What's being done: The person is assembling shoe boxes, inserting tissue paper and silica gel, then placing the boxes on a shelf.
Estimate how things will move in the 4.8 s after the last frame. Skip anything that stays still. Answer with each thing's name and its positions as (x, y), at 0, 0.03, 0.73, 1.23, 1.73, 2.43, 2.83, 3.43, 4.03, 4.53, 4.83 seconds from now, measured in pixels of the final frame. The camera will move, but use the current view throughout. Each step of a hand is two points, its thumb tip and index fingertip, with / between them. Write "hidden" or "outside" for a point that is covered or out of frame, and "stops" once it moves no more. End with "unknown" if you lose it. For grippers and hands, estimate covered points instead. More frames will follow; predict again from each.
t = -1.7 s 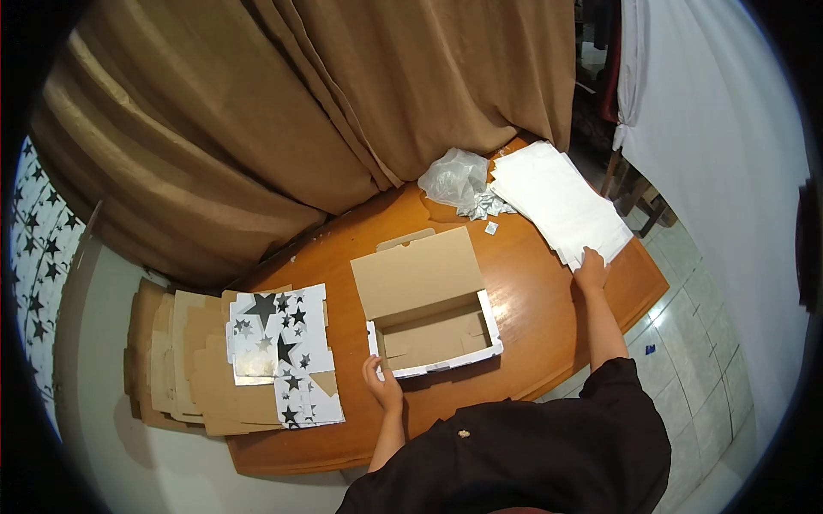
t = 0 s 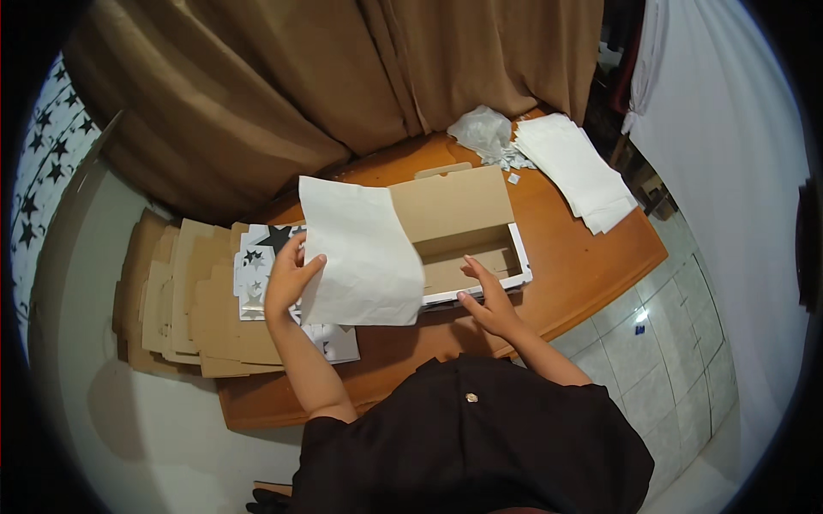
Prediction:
white tissue paper sheet: (358, 254) (349, 256) (470, 248) (469, 249) (457, 244) (471, 253) (464, 257) (468, 264) (464, 251) (461, 250) (449, 252)
silica gel packet: (513, 179) (513, 179) (513, 179) (513, 179) (513, 179) (513, 179) (513, 179) (511, 183) (539, 246) (522, 234) (480, 272)
left hand: (324, 258)/(320, 239) (323, 258)/(319, 236) (496, 272)/(498, 274) (427, 231)/(417, 222) (418, 193)/(417, 175) (450, 291)/(469, 285) (449, 289)/(442, 284) (451, 299)/(451, 278) (448, 271)/(442, 271) (455, 291)/(453, 287) (452, 298)/(452, 296)
right hand: (461, 297)/(467, 261) (461, 296)/(467, 259) (508, 286)/(534, 255) (517, 298)/(515, 289) (512, 303)/(512, 295) (512, 306)/(509, 297) (524, 247)/(522, 235) (511, 191)/(516, 184) (543, 246)/(545, 247) (530, 237)/(528, 238) (483, 269)/(483, 267)

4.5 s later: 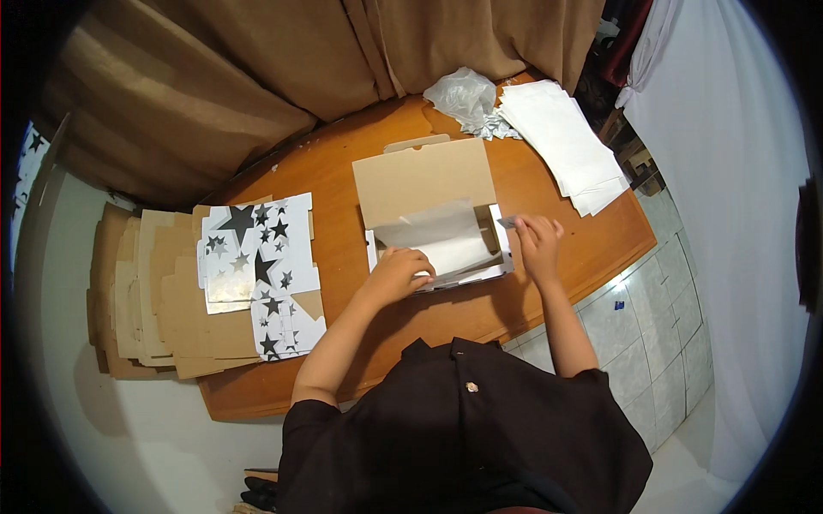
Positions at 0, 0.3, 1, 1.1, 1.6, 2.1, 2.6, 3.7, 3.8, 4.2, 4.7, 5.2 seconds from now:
white tissue paper sheet: (437, 242) (425, 242) (432, 244) (435, 243) (435, 251) (436, 244) (441, 252) (437, 261) (437, 261) hidden hidden hidden
silica gel packet: (508, 222) (459, 255) (450, 257) (450, 257) (450, 257) hidden hidden hidden hidden hidden hidden hidden
left hand: (431, 280)/(429, 275) (428, 287)/(428, 285) (418, 248)/(416, 247) (419, 246)/(418, 240) (418, 244)/(421, 230) (422, 233)/(419, 224) (422, 265)/(426, 263) (410, 298)/(411, 286) (408, 299)/(413, 288) (433, 304)/(433, 290) (409, 287)/(397, 270) (407, 273)/(398, 259)
right hand: (516, 224)/(514, 225) (462, 252)/(463, 248) (460, 245)/(460, 243) (459, 256)/(460, 254) (460, 253)/(461, 251) (456, 233)/(459, 235) (466, 225)/(466, 223) (492, 205)/(509, 183) (484, 228)/(516, 197) (473, 267)/(510, 229) (473, 279)/(489, 257) (475, 271)/(491, 254)

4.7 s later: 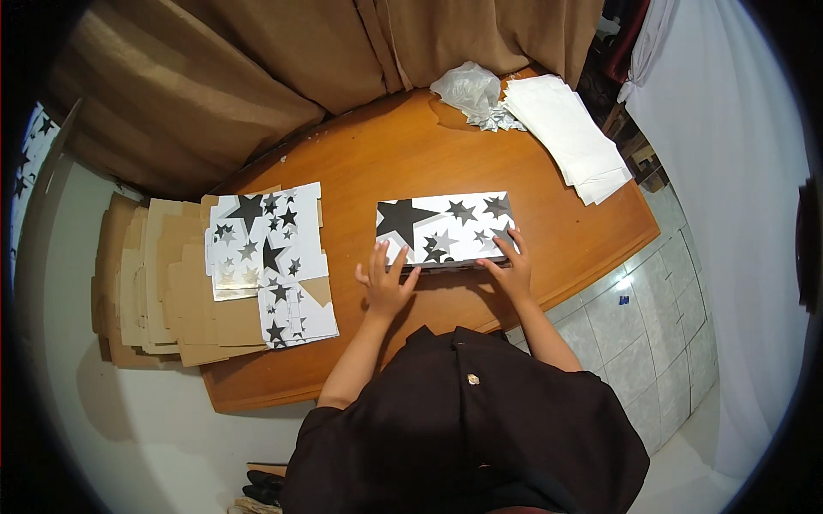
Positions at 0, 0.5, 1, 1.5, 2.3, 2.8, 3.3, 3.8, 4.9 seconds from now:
star-patterned shoe box: (445, 231) (447, 228) (448, 224) (447, 224) (446, 221) (445, 220) (442, 218) (438, 218) outside
left hand: (417, 271)/(406, 254) (415, 257)/(407, 243) (437, 265)/(435, 261) (425, 264)/(422, 241) (422, 257)/(422, 240) (423, 256)/(422, 240) (422, 261)/(419, 241) (451, 292)/(445, 283) outside
right hand: (480, 263)/(495, 242) (482, 256)/(498, 238) (483, 249)/(500, 234) (485, 259)/(494, 244) (454, 265)/(447, 255) (453, 258)/(449, 249) (468, 224)/(472, 213) (502, 184)/(499, 176) (460, 499)/(434, 492)

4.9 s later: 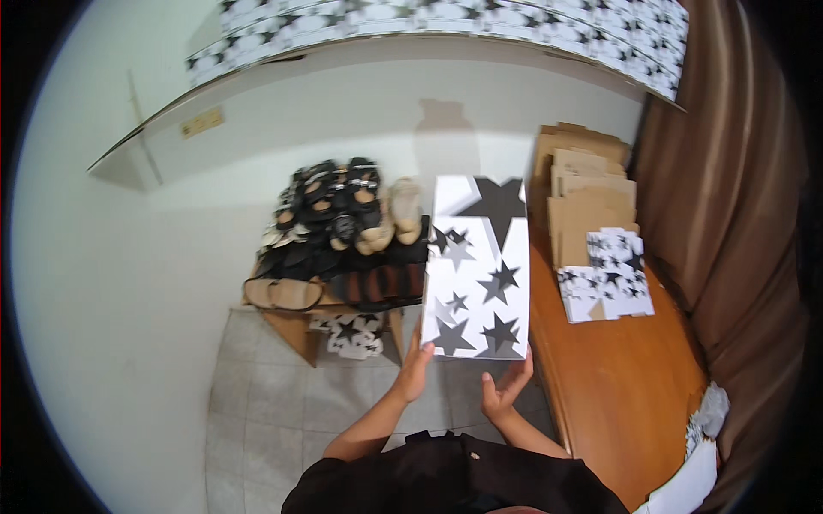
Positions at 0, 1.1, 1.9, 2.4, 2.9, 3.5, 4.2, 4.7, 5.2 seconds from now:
star-patterned shoe box: (476, 270) (179, 99) (195, 36) (210, 23) (208, 26) (208, 25) (215, 19) (224, 22) (219, 26)
left hand: (428, 345)/(427, 321) (172, 192)/(160, 163) (180, 50)/(167, 47) (203, 44)/(189, 29) (191, 50)/(186, 41) (185, 34)/(185, 35) (200, 30)/(210, 29) (216, 33)/(204, 28) (217, 45)/(202, 31)
right hand: (486, 376)/(525, 351) (232, 157)/(247, 124) (217, 51)/(218, 35) (225, 39)/(231, 14) (228, 45)/(231, 19) (223, 33)/(232, 5) (227, 34)/(240, 11) (229, 37)/(247, 22) (243, 63)/(244, 49)

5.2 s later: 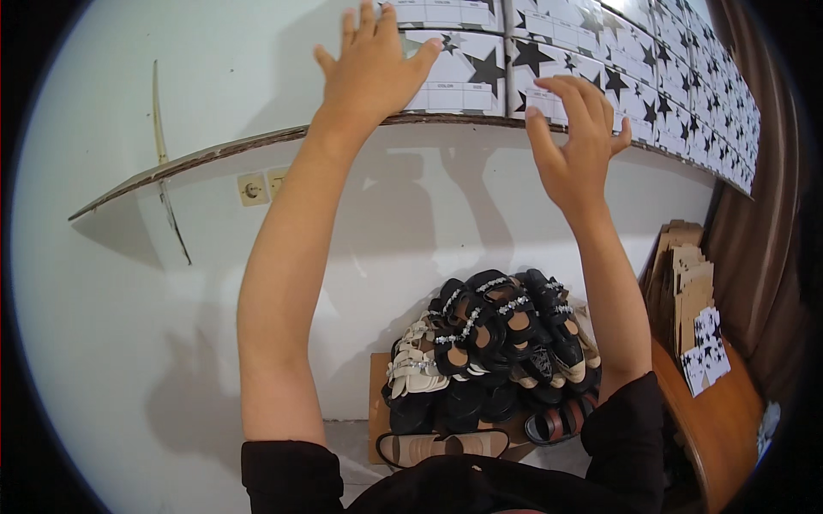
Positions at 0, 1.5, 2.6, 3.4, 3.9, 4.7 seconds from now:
star-patterned shoe box: (706, 351) (706, 351) (706, 351) (708, 351) (721, 346) (737, 385)
left hand: (434, 49)/(379, 8) (680, 407)/(682, 401) (681, 409)/(684, 403) (684, 409)/(687, 403) (716, 369)/(715, 368) (737, 333)/(738, 335)
right hand: (532, 117)/(540, 89) (695, 449)/(702, 443) (687, 447)/(694, 441) (706, 446)/(713, 442) (705, 443)/(710, 443) (727, 438)/(729, 441)

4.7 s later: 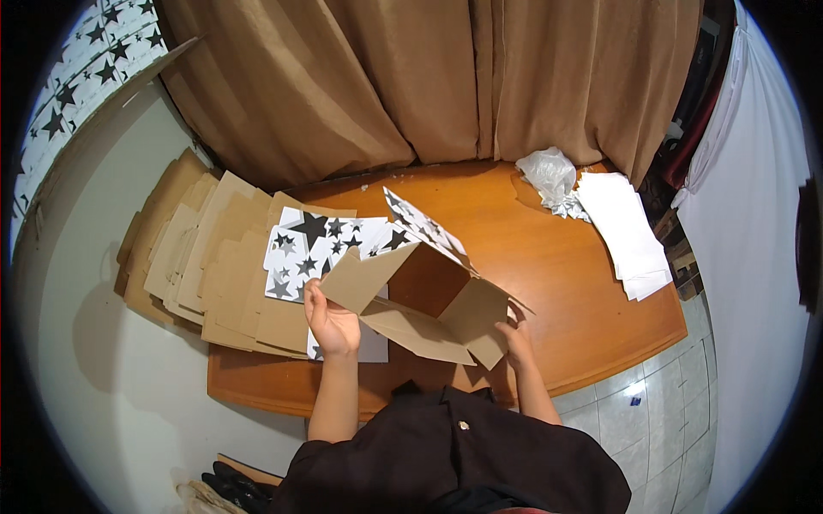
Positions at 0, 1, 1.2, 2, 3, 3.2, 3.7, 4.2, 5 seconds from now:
star-patterned shoe box: (422, 289) (469, 334) (471, 336) (469, 342) (473, 324) (471, 325) (468, 334) (462, 334) (460, 333)
left hand: (312, 290)/(320, 285) (401, 304)/(417, 307) (400, 310)/(418, 311) (390, 299)/(409, 306) (436, 308)/(436, 284) (452, 296)/(445, 265) (441, 368)/(441, 317) (441, 369)/(434, 335) (366, 314)/(366, 290)
right hand: (499, 321)/(506, 303) (546, 338)/(526, 334) (556, 352)/(537, 347) (558, 332)/(544, 323) (538, 340)/(550, 314) (532, 348)/(547, 313) (541, 344)/(562, 321) (546, 341)/(538, 325) (520, 354)/(521, 344)

